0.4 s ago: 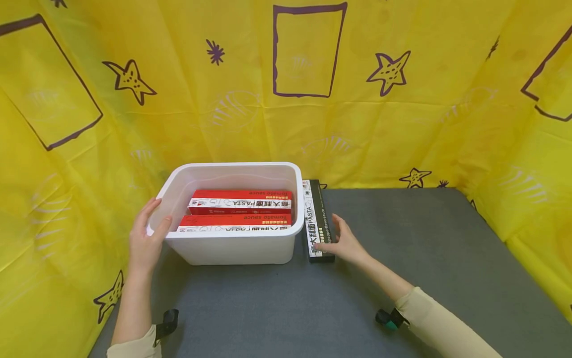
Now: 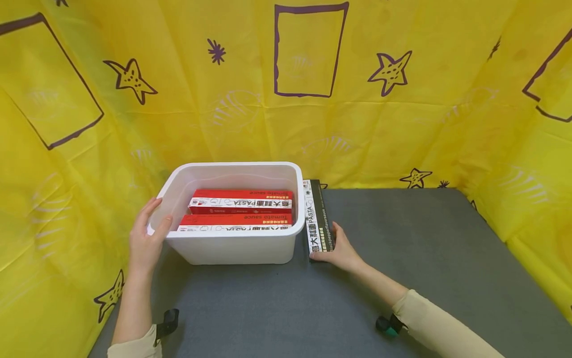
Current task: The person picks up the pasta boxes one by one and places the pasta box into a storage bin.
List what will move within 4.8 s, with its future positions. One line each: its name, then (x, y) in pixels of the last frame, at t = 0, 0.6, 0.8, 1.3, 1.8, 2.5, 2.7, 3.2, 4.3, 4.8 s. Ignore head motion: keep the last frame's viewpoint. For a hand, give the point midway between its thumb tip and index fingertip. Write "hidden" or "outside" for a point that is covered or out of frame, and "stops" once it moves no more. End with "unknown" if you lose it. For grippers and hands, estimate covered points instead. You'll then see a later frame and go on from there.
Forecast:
black pasta box: (316, 218) (316, 217) (316, 218) (317, 217) (319, 216) (324, 213) (327, 212) (335, 210) (344, 188) (321, 197)
right hand: (320, 238) (317, 244) (317, 245) (317, 245) (320, 241) (329, 233) (333, 229) (345, 224) (375, 206) (362, 208)

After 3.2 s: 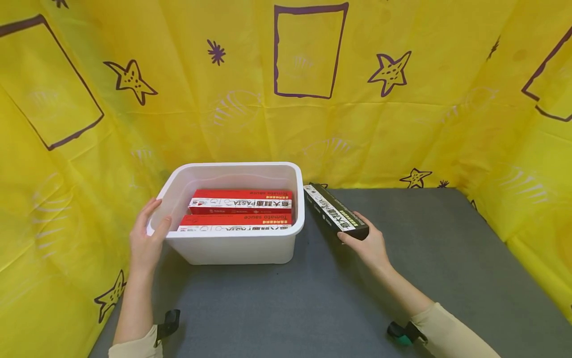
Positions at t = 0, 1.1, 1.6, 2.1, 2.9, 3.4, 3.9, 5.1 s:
black pasta box: (334, 210) (344, 188) (320, 197) (298, 208) (285, 209) (272, 208) (260, 208) (239, 211)
right hand: (345, 224) (375, 206) (362, 208) (340, 211) (330, 199) (328, 196) (317, 200) (300, 210)

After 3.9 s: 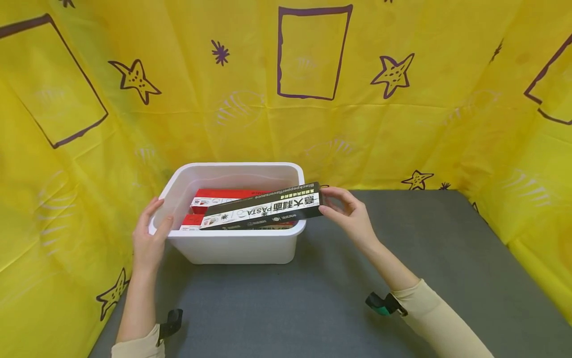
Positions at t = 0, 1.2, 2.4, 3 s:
black pasta box: (262, 208) (241, 211) (234, 218) (234, 218)
right hand: (319, 201) (303, 211) (325, 211) (358, 202)

